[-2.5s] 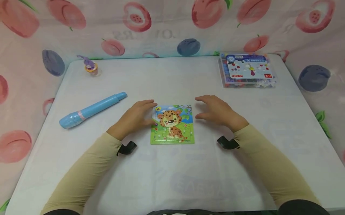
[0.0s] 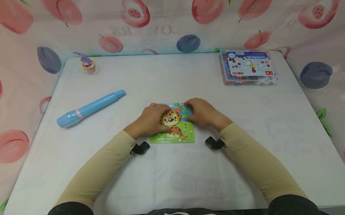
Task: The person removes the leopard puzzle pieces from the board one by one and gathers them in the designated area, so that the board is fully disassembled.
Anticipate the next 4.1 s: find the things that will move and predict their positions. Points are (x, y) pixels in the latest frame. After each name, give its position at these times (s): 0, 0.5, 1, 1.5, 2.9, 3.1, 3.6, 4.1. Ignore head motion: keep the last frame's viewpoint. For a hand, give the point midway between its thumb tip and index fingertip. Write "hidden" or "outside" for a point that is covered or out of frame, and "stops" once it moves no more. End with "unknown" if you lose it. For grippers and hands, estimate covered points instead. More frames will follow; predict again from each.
blue puzzle piece with green leaves: (185, 111) (185, 111) (186, 110) (185, 110) (211, 104) (218, 104) (235, 106) (247, 107)
right hand: (186, 112) (187, 112) (185, 112) (185, 110) (215, 102) (222, 103) (238, 105) (249, 106)

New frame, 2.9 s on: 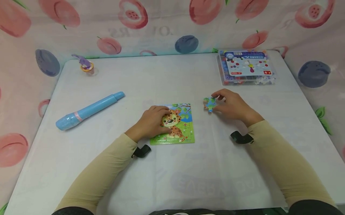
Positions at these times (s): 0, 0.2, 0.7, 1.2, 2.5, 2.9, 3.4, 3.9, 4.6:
blue puzzle piece with green leaves: (210, 104) (217, 104) (234, 106) (246, 107) (249, 106) stops
left hand: (172, 121) (172, 121) (172, 121) (172, 121) (172, 121) (172, 121) (168, 119) (165, 120) (165, 120)
right hand: (214, 102) (221, 103) (237, 105) (248, 106) (249, 106) (237, 99) (208, 100) (185, 111) (178, 114)

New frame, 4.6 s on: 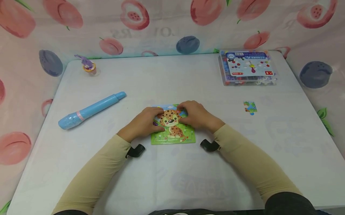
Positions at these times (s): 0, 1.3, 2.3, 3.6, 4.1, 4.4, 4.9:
puzzle piece with spotted leopard forehead: (172, 112) (171, 111) (172, 111) (183, 109) (203, 107) (210, 107) (223, 107)
right hand: (179, 114) (177, 112) (176, 109) (187, 108) (208, 106) (215, 107) (228, 107)

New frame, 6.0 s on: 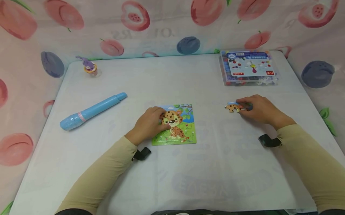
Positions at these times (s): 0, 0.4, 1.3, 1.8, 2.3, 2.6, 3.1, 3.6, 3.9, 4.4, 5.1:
left hand: (169, 120) (169, 120) (166, 120) (162, 118) (161, 116) (161, 115) (160, 115) (160, 114) (159, 112) (158, 110) unknown
right hand: (239, 107) (240, 107) (230, 105) (209, 105) (187, 110) (182, 114) (183, 113) (182, 111) (180, 109) (175, 110) (162, 115)

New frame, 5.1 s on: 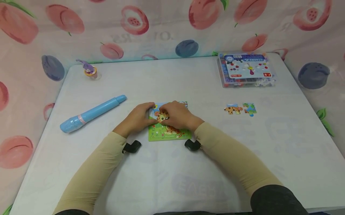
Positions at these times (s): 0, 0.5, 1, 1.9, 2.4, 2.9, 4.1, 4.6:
puzzle piece with sky and leopard ear: (157, 112) (156, 111) (159, 111) (172, 111) (185, 110) (204, 109) (216, 110) (216, 110)
right hand: (161, 117) (160, 115) (162, 112) (176, 108) (191, 107) (210, 108) (222, 110) (222, 108)

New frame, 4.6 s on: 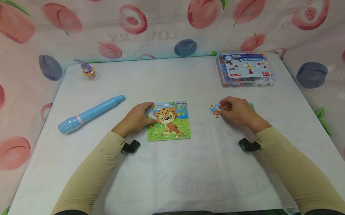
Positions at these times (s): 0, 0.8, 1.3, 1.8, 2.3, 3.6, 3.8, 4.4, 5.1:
green and blue puzzle piece with leopard cheek: (181, 119) (181, 119) (181, 119) (181, 119) (181, 119) (180, 118) (181, 117) (199, 114) (234, 118)
left hand: (156, 112) (161, 118) (166, 125) stops
right hand: (221, 108) (204, 110) (193, 114) (184, 119) (182, 118) (182, 117) (182, 116) (204, 113) (238, 117)

